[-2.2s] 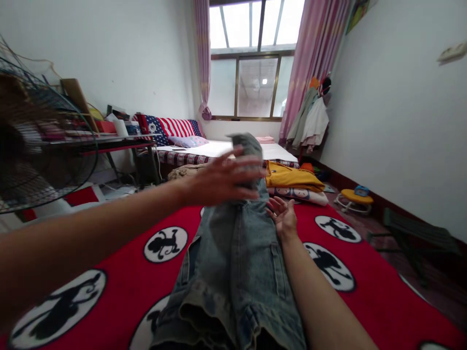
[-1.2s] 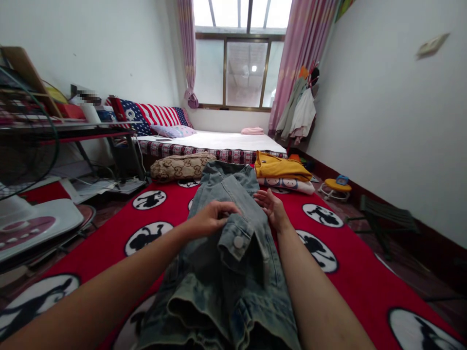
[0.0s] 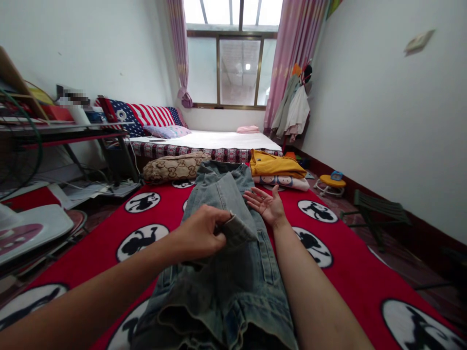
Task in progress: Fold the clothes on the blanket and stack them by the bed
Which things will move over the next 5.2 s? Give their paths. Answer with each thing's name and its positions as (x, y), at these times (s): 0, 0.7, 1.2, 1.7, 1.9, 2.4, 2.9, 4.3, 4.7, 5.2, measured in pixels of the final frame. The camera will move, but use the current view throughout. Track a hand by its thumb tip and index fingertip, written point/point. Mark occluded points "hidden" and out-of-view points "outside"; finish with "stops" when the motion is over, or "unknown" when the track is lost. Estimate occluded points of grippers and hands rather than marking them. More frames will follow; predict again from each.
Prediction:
blue denim jacket: (223, 251) (227, 247) (222, 249) (222, 251) (222, 251) (224, 249) (224, 246) (220, 249) (217, 248) (218, 239)
left hand: (220, 240)/(234, 243) (239, 211)/(239, 198) (234, 201)/(234, 201) (231, 203)/(233, 204) (229, 204)/(232, 204) (221, 202)/(225, 196) (213, 203)/(222, 199) (214, 222)/(224, 214) (145, 269)/(181, 250) (170, 272)/(175, 275)
right hand: (276, 185)/(253, 188) (275, 187)/(255, 186) (261, 183)/(239, 190) (259, 185)/(238, 193) (256, 186)/(236, 193) (242, 194)/(237, 196) (241, 193)/(243, 191) (236, 233)/(224, 224) (290, 274)/(269, 252) (250, 266)/(239, 251)

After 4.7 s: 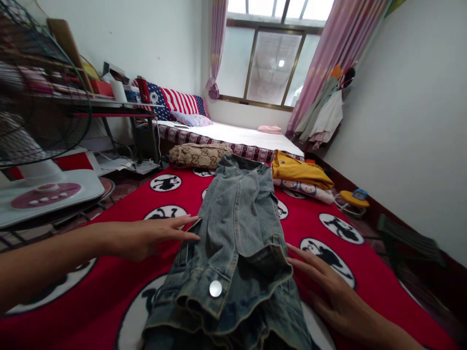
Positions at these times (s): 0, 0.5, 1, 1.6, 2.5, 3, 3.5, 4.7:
blue denim jacket: (233, 243) (236, 234) (245, 170) (244, 183) (241, 220) (238, 229) stops
left hand: (165, 246)/(201, 237) (189, 255)/(192, 259) (231, 146)/(223, 147) (232, 181)/(224, 173) (222, 185)/(224, 165) (247, 192)/(243, 182) (244, 198)/(240, 184) (223, 186)/(216, 177)
right hand: (307, 288)/(288, 259) (266, 269)/(255, 251) (272, 164)/(283, 163) (264, 190)/(273, 179) (279, 198)/(283, 182) (252, 194)/(255, 185) (251, 200)/(255, 192) (273, 197)/(277, 188)

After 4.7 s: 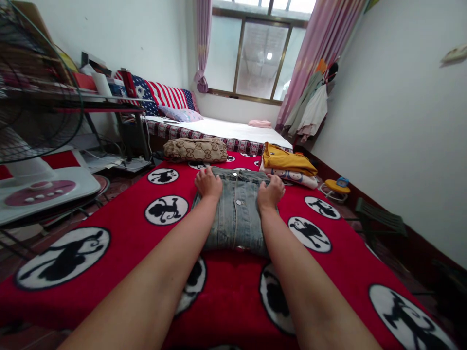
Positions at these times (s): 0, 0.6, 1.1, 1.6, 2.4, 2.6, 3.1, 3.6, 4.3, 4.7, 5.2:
blue denim jacket: (235, 212) (236, 210) (253, 103) (239, 185) (236, 186) (236, 186) (236, 184) (238, 185) stops
left hand: (219, 175)/(212, 168) (218, 179)/(207, 175) (214, 110)/(206, 90) (201, 188)/(212, 188) (234, 210)/(235, 198) (230, 212)/(235, 201) (228, 207)/(228, 196) (221, 193)/(218, 192) (224, 191)/(224, 186) (211, 175)/(212, 177) (221, 179)/(210, 167)
right hand: (265, 183)/(267, 175) (259, 190)/(266, 191) (285, 128)/(293, 118) (280, 197)/(276, 193) (260, 212)/(256, 194) (266, 208)/(259, 196) (263, 206)/(262, 199) (265, 204)/(265, 206) (272, 199)/(268, 191) (266, 201)/(259, 195) (264, 180)/(261, 193)

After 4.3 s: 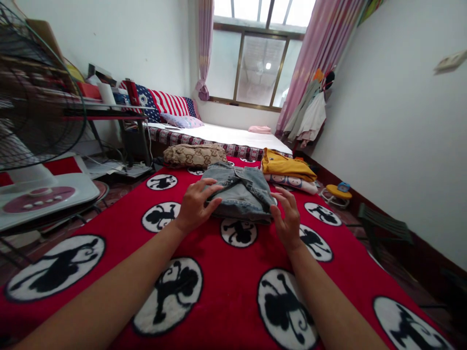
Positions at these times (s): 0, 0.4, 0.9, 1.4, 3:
blue denim jacket: (238, 193) (236, 193) (237, 194) (240, 202) (293, 165)
left hand: (221, 198)/(222, 193) (209, 182)/(210, 183) (219, 185)/(209, 173) (218, 187)/(209, 173) (211, 179)/(206, 179)
right hand: (270, 206)/(266, 198) (264, 208)/(257, 201) (262, 187)/(260, 199) (236, 173)/(239, 169) (280, 159)/(283, 157)

